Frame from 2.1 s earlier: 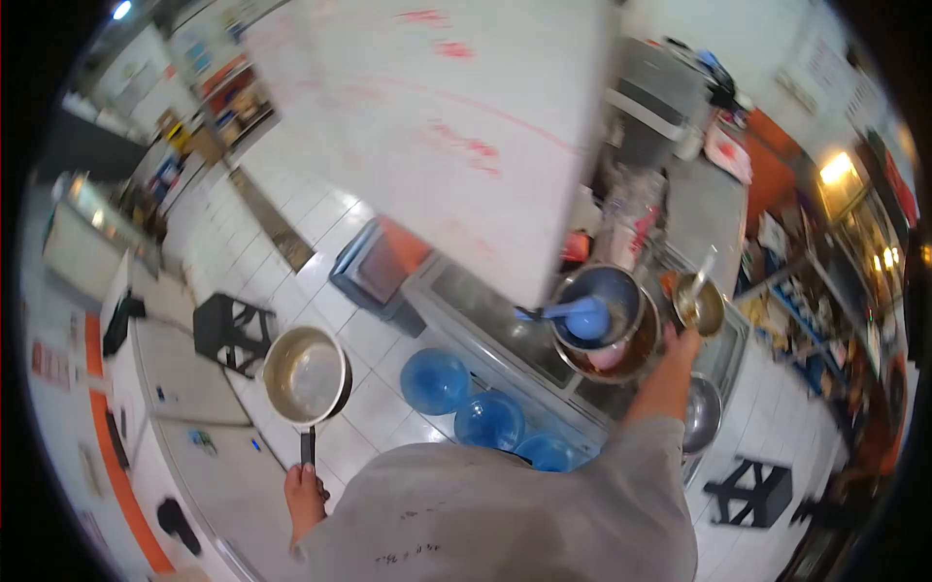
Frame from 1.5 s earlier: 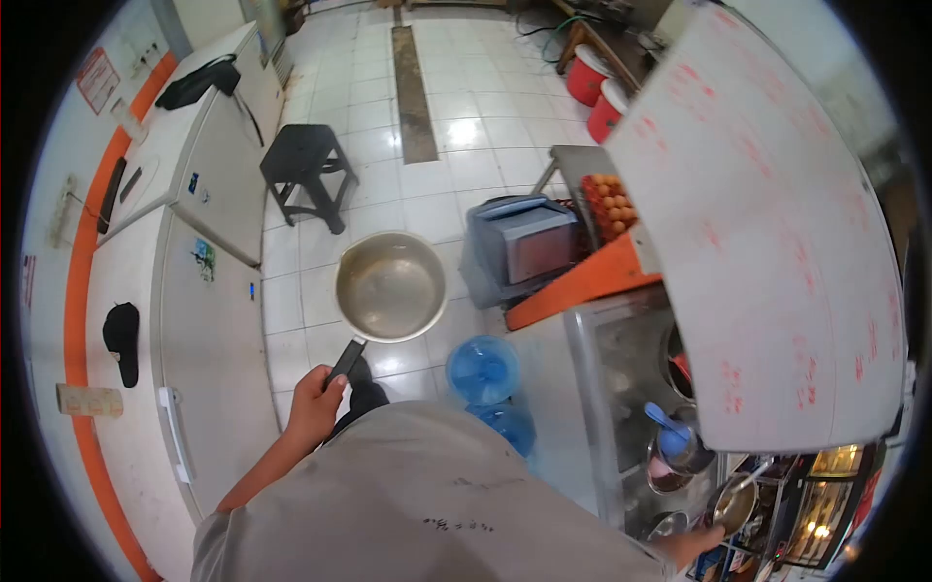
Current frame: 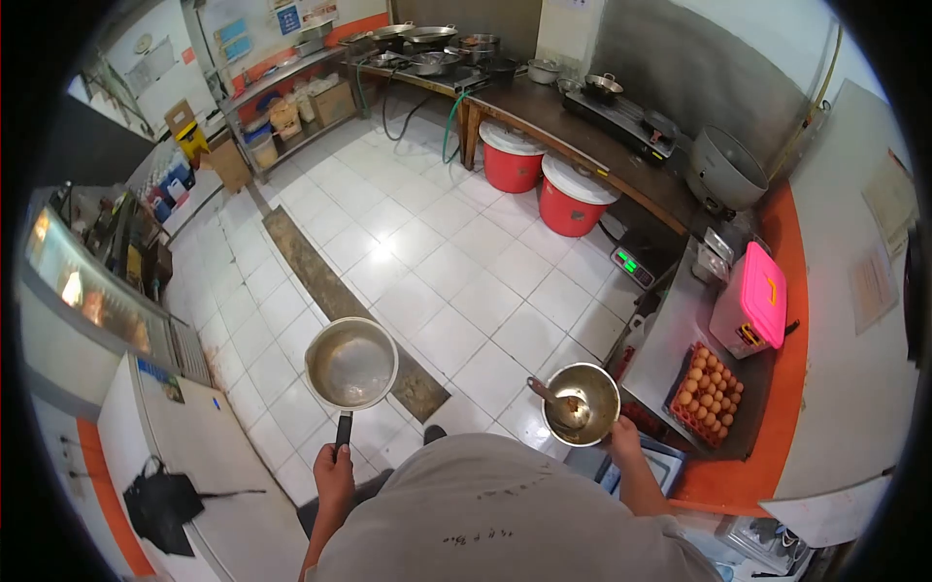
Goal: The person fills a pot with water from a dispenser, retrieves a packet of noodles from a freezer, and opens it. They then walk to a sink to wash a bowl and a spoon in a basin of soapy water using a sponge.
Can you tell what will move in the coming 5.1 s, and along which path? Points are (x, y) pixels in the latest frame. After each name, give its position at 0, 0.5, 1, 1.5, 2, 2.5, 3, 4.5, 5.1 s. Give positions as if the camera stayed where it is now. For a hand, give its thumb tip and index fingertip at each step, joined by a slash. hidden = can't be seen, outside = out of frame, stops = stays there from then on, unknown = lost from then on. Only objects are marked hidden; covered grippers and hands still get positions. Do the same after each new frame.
metal saucepan with black handle: (351, 364) (389, 158) (447, 81) (486, 46) (515, 37) (522, 32) (515, 29) (509, 25) (543, 36)
small steel bowl with spoon: (581, 404) (591, 318) (581, 180) (592, 144) (604, 123) stops
small two-handled wok of dark oil: (603, 86) (603, 86) (603, 86) (603, 86) (603, 86) (601, 84) (601, 82) (568, 72) (571, 71)
left hand: (344, 445)/(348, 455) (360, 227)/(360, 233) (419, 123)/(420, 126) (461, 71)/(460, 72) (491, 54)/(491, 55) (499, 46)/(498, 47) (494, 41)/(492, 42) (487, 37)/(486, 38) (518, 45)/(516, 46)
right hand: (608, 419)/(603, 417) (608, 337)/(606, 340) (595, 192)/(593, 193) (595, 147)/(596, 152) (612, 118)/(617, 125) (601, 79)/(596, 82) (600, 77)/(596, 81) (564, 71)/(564, 72) (555, 90)/(561, 95)

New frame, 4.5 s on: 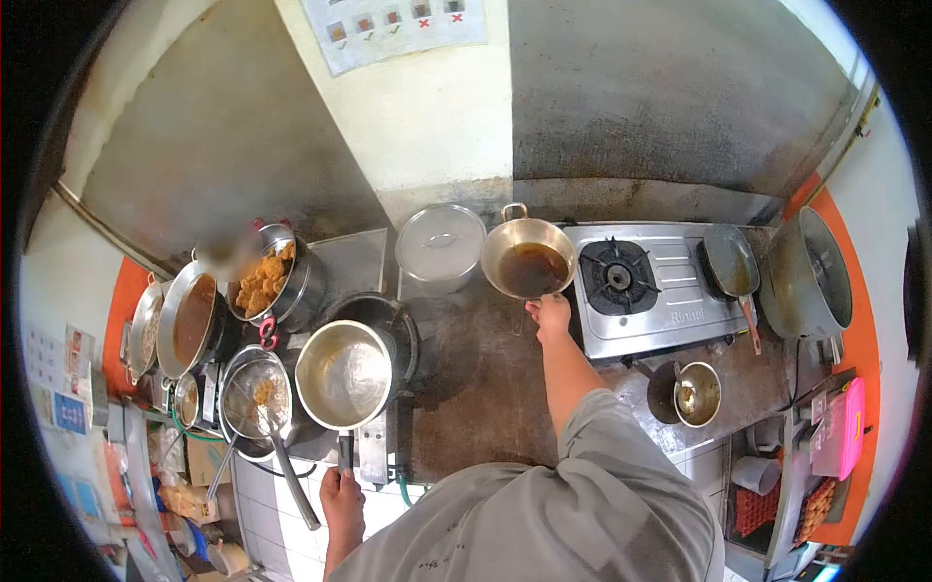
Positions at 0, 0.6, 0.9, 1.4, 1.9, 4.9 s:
metal saucepan with black handle: (345, 374) (479, 332) (590, 290) (635, 266) stops
pink box lid with yellow handle: (852, 428) (852, 428) (852, 428) (852, 428) hidden (869, 408)
left hand: (348, 467)/(351, 477) (456, 436)/(458, 448) (570, 377)/(566, 386) (632, 326)/(620, 332) (604, 384)/(588, 378) unknown
right hand: (544, 293)/(540, 292) (583, 391)/(589, 377) (655, 474)/(661, 464) (685, 488)/(690, 480) (639, 374)/(642, 371) (866, 425)/(868, 422)

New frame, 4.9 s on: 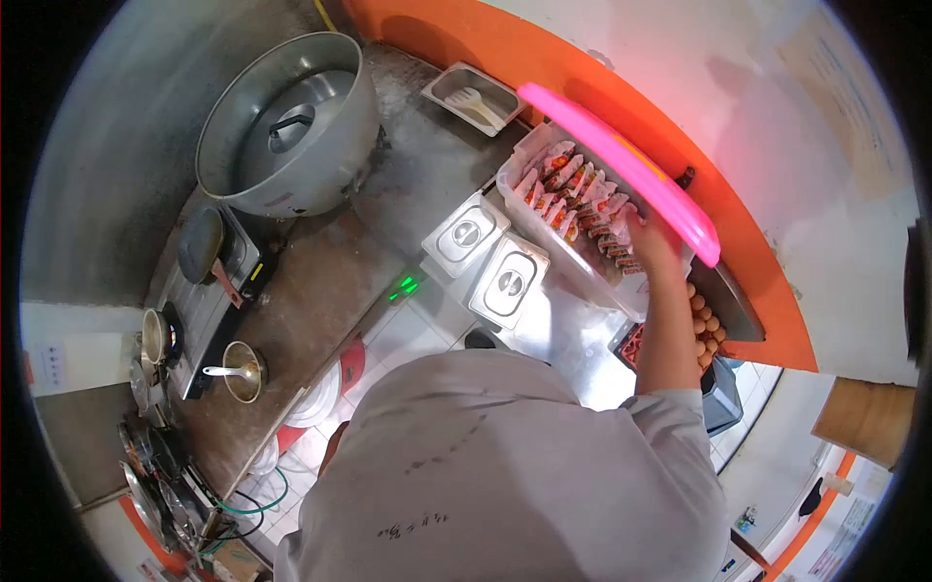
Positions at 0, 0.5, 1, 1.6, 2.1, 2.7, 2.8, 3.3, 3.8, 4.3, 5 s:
pink box lid with yellow handle: (623, 164) (581, 168) (594, 165) (604, 169) (643, 206) (345, 365) stops
instant noodle packet: hidden hidden hidden (696, 382) (662, 400) (357, 416) (286, 491) (276, 573) (229, 463) (209, 426) (154, 483)
instant noodle packet: hidden hidden hidden hidden (648, 370) (360, 355) (297, 427) (305, 564) (261, 499) (231, 452) (221, 433)
right hand: (622, 210)/(639, 194) (560, 226)/(572, 205) (635, 260)/(650, 239) (706, 386)/(718, 373) (673, 410)/(687, 385) (368, 420)/(343, 380) (296, 488)/(272, 458) (263, 567)/(260, 559) (224, 462)/(222, 451) (206, 423)/(202, 411) (156, 482)/(152, 474)

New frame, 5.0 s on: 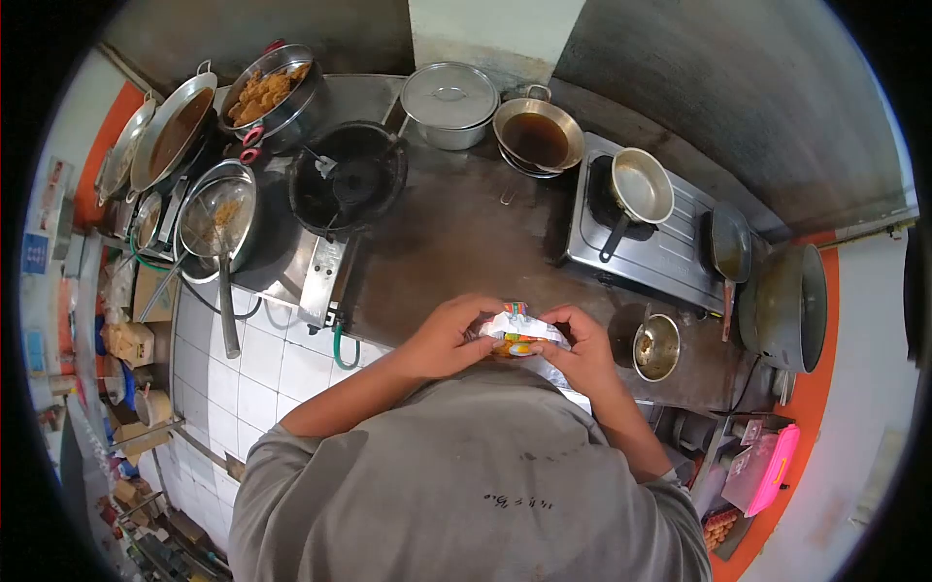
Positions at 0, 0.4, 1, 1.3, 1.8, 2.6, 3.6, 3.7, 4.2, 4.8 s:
instant noodle packet: (520, 335) (443, 322) (393, 334) (372, 318) (380, 336) (369, 321) (389, 334) (399, 345) (529, 438) (669, 483)
left hand: (497, 341)/(504, 313) (405, 329)/(404, 318) (390, 338)/(401, 319) (372, 323)/(373, 309) (375, 329)/(372, 319) (363, 334)/(358, 322) (379, 369)/(378, 356) (389, 379)/(389, 370) (532, 474)/(538, 473) (641, 501)/(647, 503)
right hand: (535, 345)/(542, 322) (480, 315)/(475, 305) (419, 325)/(413, 313) (395, 312)/(412, 286) (399, 333)/(398, 316) (407, 334)/(396, 326) (418, 350)/(418, 343) (432, 361)/(433, 354) (561, 481)/(573, 460) (677, 495)/(685, 491)

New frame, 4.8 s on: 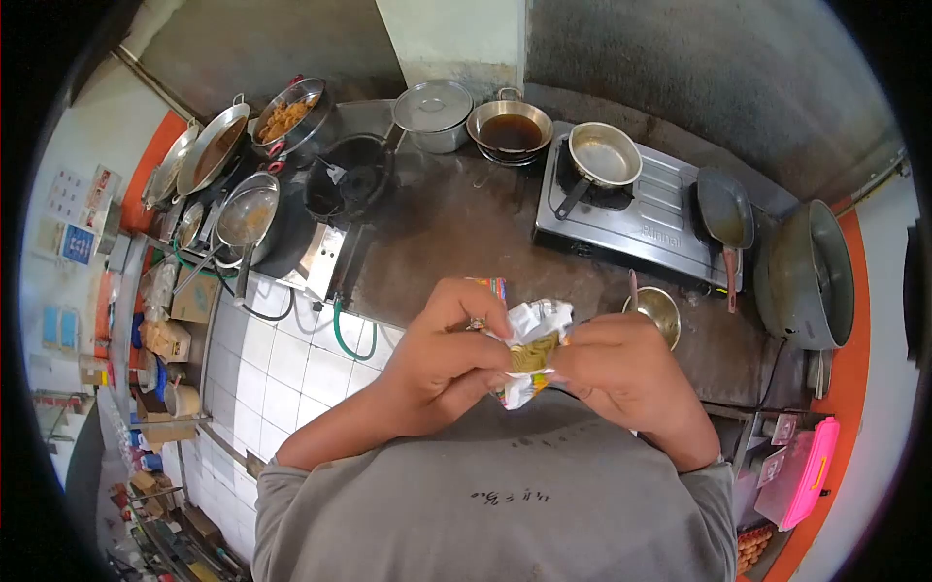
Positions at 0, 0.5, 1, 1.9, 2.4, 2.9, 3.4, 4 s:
instant noodle packet: (533, 351) (567, 356) (570, 408) (589, 421) (583, 420) (572, 415) (569, 405) (566, 402)
left hand: (496, 373)/(497, 371) (529, 426)/(529, 407) (547, 390)/(546, 372) (529, 466)/(610, 397) (547, 467)/(602, 383) (544, 467)/(594, 385) (547, 448)/(584, 371) (546, 443)/(591, 366)
right hand: (560, 382)/(567, 373) (599, 384)/(605, 368) (601, 422)/(613, 410) (619, 420)/(621, 414) (624, 412)/(618, 402) (602, 420)/(590, 413) (596, 414)/(580, 398) (589, 421)/(576, 397)

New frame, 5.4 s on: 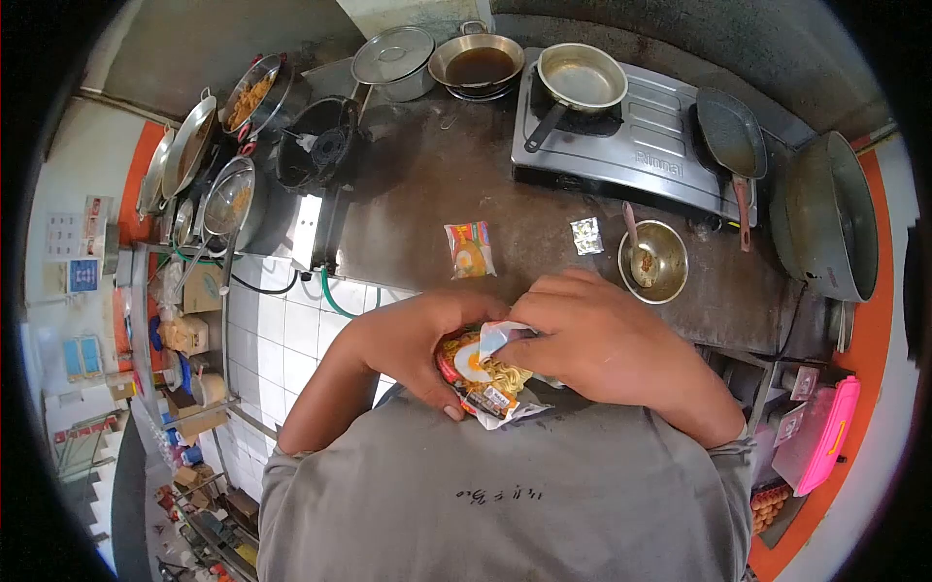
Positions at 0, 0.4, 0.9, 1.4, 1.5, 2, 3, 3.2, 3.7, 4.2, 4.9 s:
instant noodle packet: (489, 374) (497, 380) (502, 369) (463, 246) (472, 222) (546, 180) (538, 188) stops
instant noodle packet: (470, 249) (470, 249) (470, 249) (470, 249) (470, 249) (470, 249) (429, 264) (387, 226) (281, 285) (281, 275) (235, 285)
clear sauce and oil sachet: hidden hidden (531, 383) (554, 274) (554, 274) (554, 274) (554, 274) (554, 274) hidden hidden hidden
left hand: (457, 422)/(514, 333) (467, 429)/(534, 333) (459, 419)/(522, 325) (472, 295)/(460, 219) (488, 258)/(462, 202) (558, 189)/(513, 170) (429, 253)/(419, 235) (367, 210)/(374, 199) (220, 259)/(222, 259) (214, 261)/(216, 265) (200, 307)/(189, 276)
right hand: (531, 366)/(522, 360) (532, 372)/(523, 354) (556, 370)/(534, 349) (583, 288)/(594, 263) (585, 301)/(594, 276) (639, 384)/(644, 370) (209, 382)/(173, 360) (243, 327)/(210, 272) (300, 317)/(311, 282) (301, 302)/(330, 254) (241, 315)/(227, 228)

